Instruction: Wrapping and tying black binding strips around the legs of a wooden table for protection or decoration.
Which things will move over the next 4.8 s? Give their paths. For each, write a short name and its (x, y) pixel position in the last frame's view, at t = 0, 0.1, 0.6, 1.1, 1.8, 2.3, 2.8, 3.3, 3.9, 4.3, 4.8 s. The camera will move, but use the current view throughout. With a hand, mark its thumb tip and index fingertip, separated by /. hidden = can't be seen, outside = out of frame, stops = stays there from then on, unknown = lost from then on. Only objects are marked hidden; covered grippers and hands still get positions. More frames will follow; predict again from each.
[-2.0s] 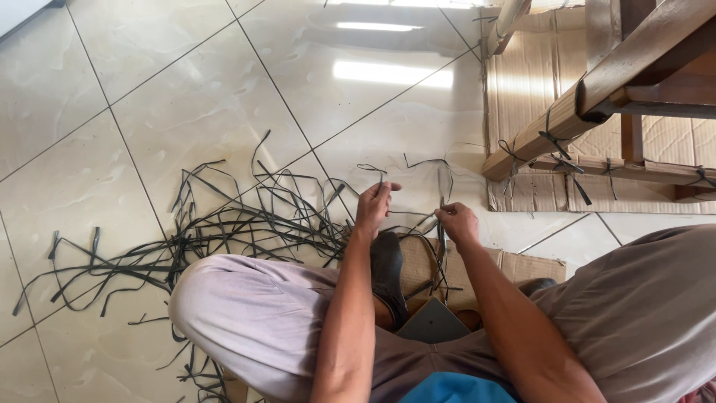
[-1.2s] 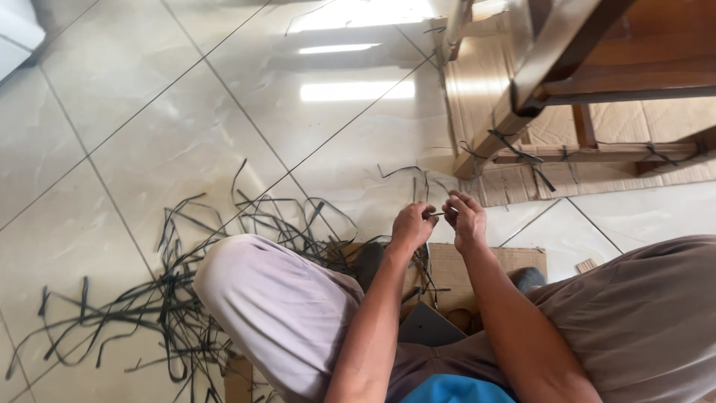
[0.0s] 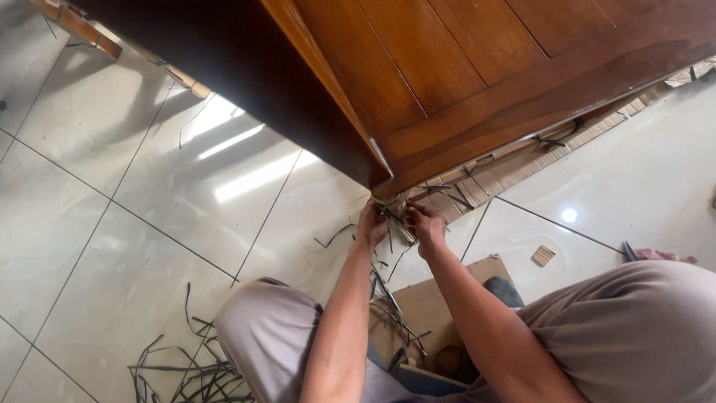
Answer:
black binding strip: (392, 216) (391, 212) (394, 231) (391, 216) (385, 239) (385, 238) (381, 240) stops
left hand: (396, 203)/(395, 197) (387, 198)/(390, 201) (383, 211)/(382, 216) (380, 208)/(377, 210) (386, 234)/(384, 235) (385, 241)/(384, 239) (382, 247)/(383, 241) (373, 246)/(375, 243) stops
right hand: (407, 208)/(409, 203) (408, 205)/(409, 200) (409, 211)/(401, 212) (409, 213)/(411, 211) (384, 255)/(384, 256) (390, 250)/(390, 243) (374, 234)/(384, 228) (383, 253)/(382, 249) (382, 257)/(381, 249) (377, 252)/(380, 247) (383, 244)/(383, 245)

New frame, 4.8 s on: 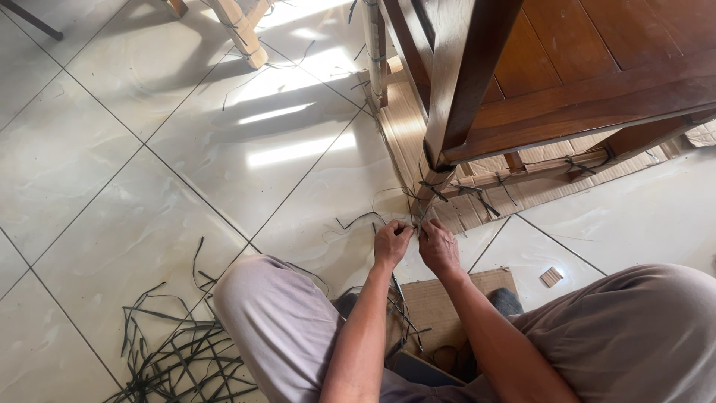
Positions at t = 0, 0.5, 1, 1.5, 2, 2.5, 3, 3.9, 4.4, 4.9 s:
black binding strip: (415, 228) (416, 226) (417, 224) (414, 225) (408, 210) (413, 206) (414, 205) (413, 220) (411, 217) (410, 206)
thin metal hand tool: hidden hidden hidden hidden (416, 225) (420, 217) (421, 217) (424, 216) stops
left hand: (411, 229)/(411, 230) (403, 217)/(412, 220) (407, 219)/(416, 221) (411, 227)/(410, 222) (398, 202)/(398, 205) (402, 199)/(402, 200) (399, 200)/(398, 200) (415, 222)/(413, 220) (405, 223)/(408, 222) (376, 205)/(386, 198)
right hand: (420, 229)/(419, 231) (421, 228)/(420, 228) (420, 228)/(420, 228) (421, 228)/(420, 225) (423, 230)/(421, 226) (421, 231)/(421, 229) (424, 234)/(423, 229) (421, 218)/(424, 220) (409, 209)/(415, 208) (409, 210)/(410, 210)

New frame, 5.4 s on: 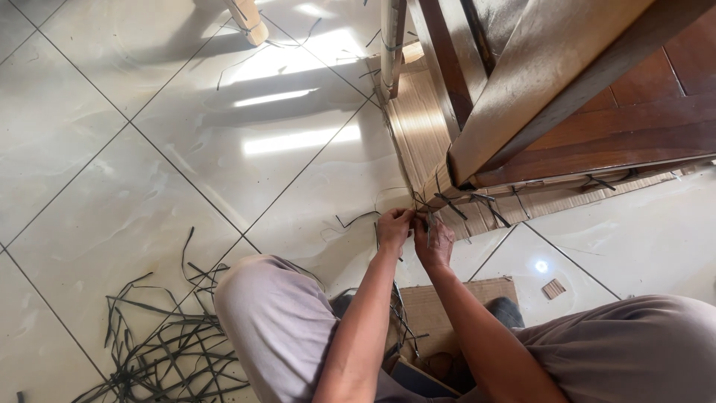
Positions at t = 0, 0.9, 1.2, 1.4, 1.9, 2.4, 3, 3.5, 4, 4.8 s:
black binding strip: (417, 214) (414, 212) (415, 213) (413, 215) (416, 216) (415, 216) (416, 209) (419, 208) (418, 212) (438, 233)
thin metal hand tool: (428, 227) (425, 225) (426, 226) (426, 226) (427, 226) (429, 224) (424, 227) (423, 222) (442, 228) (525, 198)
left hand: (414, 208)/(412, 212) (407, 208)/(410, 214) (408, 210)/(408, 214) (410, 216)/(409, 213) (413, 214)/(411, 213) (408, 212)/(407, 213) (404, 195)/(405, 197) (402, 197)/(403, 199) (402, 201)/(402, 198) (431, 138)/(443, 126)
right hand: (414, 217)/(415, 219) (414, 218)/(418, 223) (414, 220)/(414, 221) (414, 221)/(412, 219) (415, 218)/(418, 219) (419, 218)/(427, 222) (424, 226)/(426, 226) (424, 228)/(424, 222) (434, 253)/(426, 249) (520, 193)/(515, 186)

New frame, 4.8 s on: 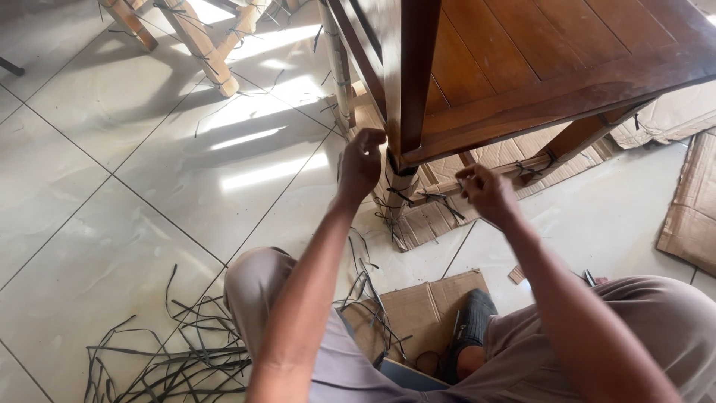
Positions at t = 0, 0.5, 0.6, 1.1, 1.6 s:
thin metal hand tool: (467, 188) (521, 157) (538, 153) hidden hidden
left hand: (377, 145)/(386, 134) (404, 187)/(411, 155) (390, 182)/(408, 150) (414, 157)/(387, 104) (437, 134)/(406, 98)
right hand: (462, 185)/(457, 179) (507, 161)/(508, 157) (524, 155)/(527, 148) (660, 111)/(674, 107) (687, 90)/(662, 102)

